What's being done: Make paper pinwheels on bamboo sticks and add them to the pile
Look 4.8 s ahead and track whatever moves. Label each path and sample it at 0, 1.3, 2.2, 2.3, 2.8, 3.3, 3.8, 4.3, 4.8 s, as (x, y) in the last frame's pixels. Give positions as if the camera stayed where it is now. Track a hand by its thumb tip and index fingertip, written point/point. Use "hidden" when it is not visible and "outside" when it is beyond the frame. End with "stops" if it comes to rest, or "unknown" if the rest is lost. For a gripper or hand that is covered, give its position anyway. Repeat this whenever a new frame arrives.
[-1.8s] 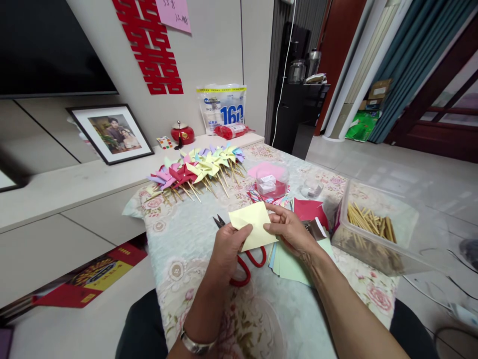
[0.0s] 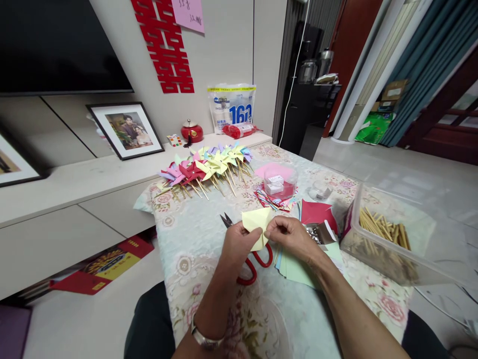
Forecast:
yellow paper pinwheel: (257, 226) (256, 226) (269, 239) (271, 241) (271, 245) (271, 245) (274, 230) (268, 225) (267, 229)
left hand: (265, 229)/(263, 226) (266, 230)/(264, 227) (273, 244)/(275, 240) (273, 247)/(276, 242) (270, 251)/(274, 248) (270, 251)/(275, 244) (269, 230)/(266, 233) (271, 228)/(265, 226) (268, 231)/(262, 230)
right hand: (266, 233)/(271, 237) (269, 234)/(270, 238) (273, 238)/(265, 210) (274, 243)/(264, 213) (276, 248)/(261, 219) (277, 249)/(258, 226) (274, 233)/(269, 203) (269, 227)/(271, 198) (269, 229)/(268, 201)

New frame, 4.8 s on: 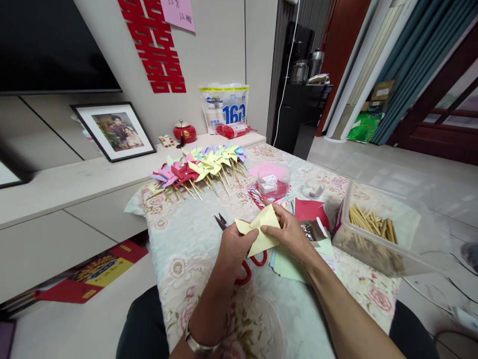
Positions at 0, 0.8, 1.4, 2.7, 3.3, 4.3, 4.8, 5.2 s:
yellow paper pinwheel: (260, 228) (249, 224) (247, 225) (251, 231) (252, 232) (251, 231) (259, 242) (261, 246)
left hand: (261, 230)/(255, 229) (251, 222)/(250, 218) (250, 224)/(246, 221) (257, 230)/(254, 228) (257, 232)/(256, 231) (258, 231)/(255, 231) (261, 242)/(262, 240) (262, 247)/(263, 246)
right hand: (262, 229)/(261, 200) (264, 223)/(263, 207) (261, 231)/(256, 229) (260, 233)/(262, 236) (260, 232)/(262, 237) (261, 232)/(263, 237) (265, 230)/(261, 202) (264, 245)/(255, 214)

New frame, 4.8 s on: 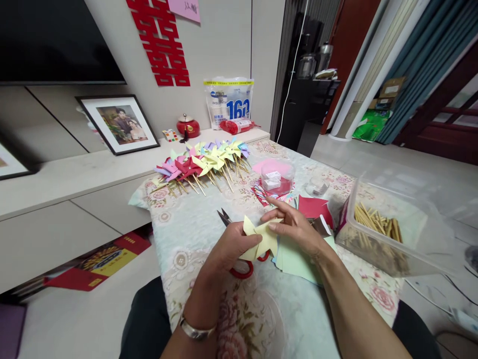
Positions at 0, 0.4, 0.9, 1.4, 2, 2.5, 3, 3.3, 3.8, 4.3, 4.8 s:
yellow paper pinwheel: (262, 237) (264, 241) (265, 241) (264, 231) (263, 218) (258, 219) (252, 218) (249, 219) (251, 221) (253, 225) (253, 228)
left hand: (265, 238)/(265, 236) (265, 243)/(266, 241) (265, 242)/(265, 235) (266, 229)/(265, 228) (266, 221)/(261, 220) (260, 218)/(255, 223) (255, 216)/(249, 217) (251, 217)/(249, 217) (254, 221)/(251, 224) (258, 225)/(257, 225) (259, 226)/(258, 225)
right hand: (269, 225)/(265, 198) (267, 240)/(258, 210) (271, 240)/(257, 209) (269, 233)/(261, 201) (266, 219)/(270, 193) (262, 220)/(263, 198) (271, 214)/(269, 200) (271, 223)/(264, 213) (265, 227)/(262, 227) (263, 228)/(263, 232) (265, 227)/(265, 232)

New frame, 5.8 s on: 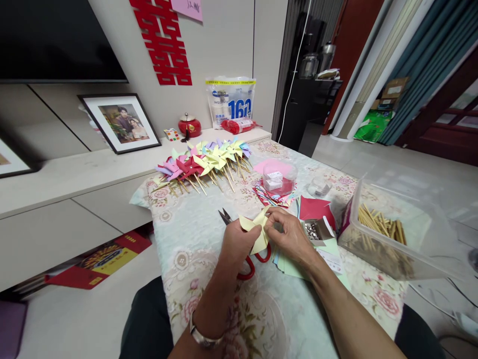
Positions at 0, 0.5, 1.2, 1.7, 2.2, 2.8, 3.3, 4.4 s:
right hand: (269, 228)/(269, 231) (268, 228)/(269, 233) (315, 199)/(312, 201) (320, 230)/(313, 235) (316, 229)/(310, 231) (316, 230)/(309, 231) (314, 230)/(309, 235) (313, 227)/(309, 231)

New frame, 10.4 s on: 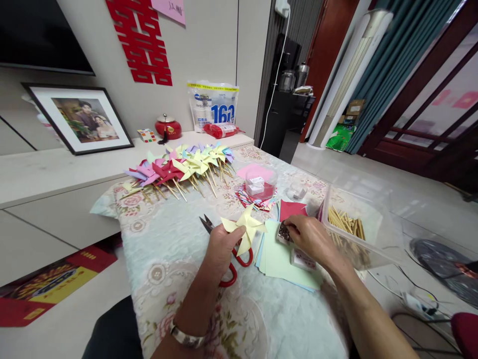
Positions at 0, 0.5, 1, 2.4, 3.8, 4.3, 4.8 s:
yellow paper pinwheel: (245, 226) (245, 226) (233, 221) stops
silver thumbtack: hidden hidden hidden (242, 267) (251, 274) (249, 272) (246, 272)
left hand: (247, 227)/(242, 230) (247, 227)/(243, 228) (243, 225)/(241, 222) (234, 221)/(234, 221) stops
right hand: (293, 227)/(285, 228) (292, 226)/(285, 227) (242, 231)/(234, 234) (256, 270)/(242, 271) (261, 281)/(254, 283) (257, 276)/(253, 281) (253, 270)/(251, 275)

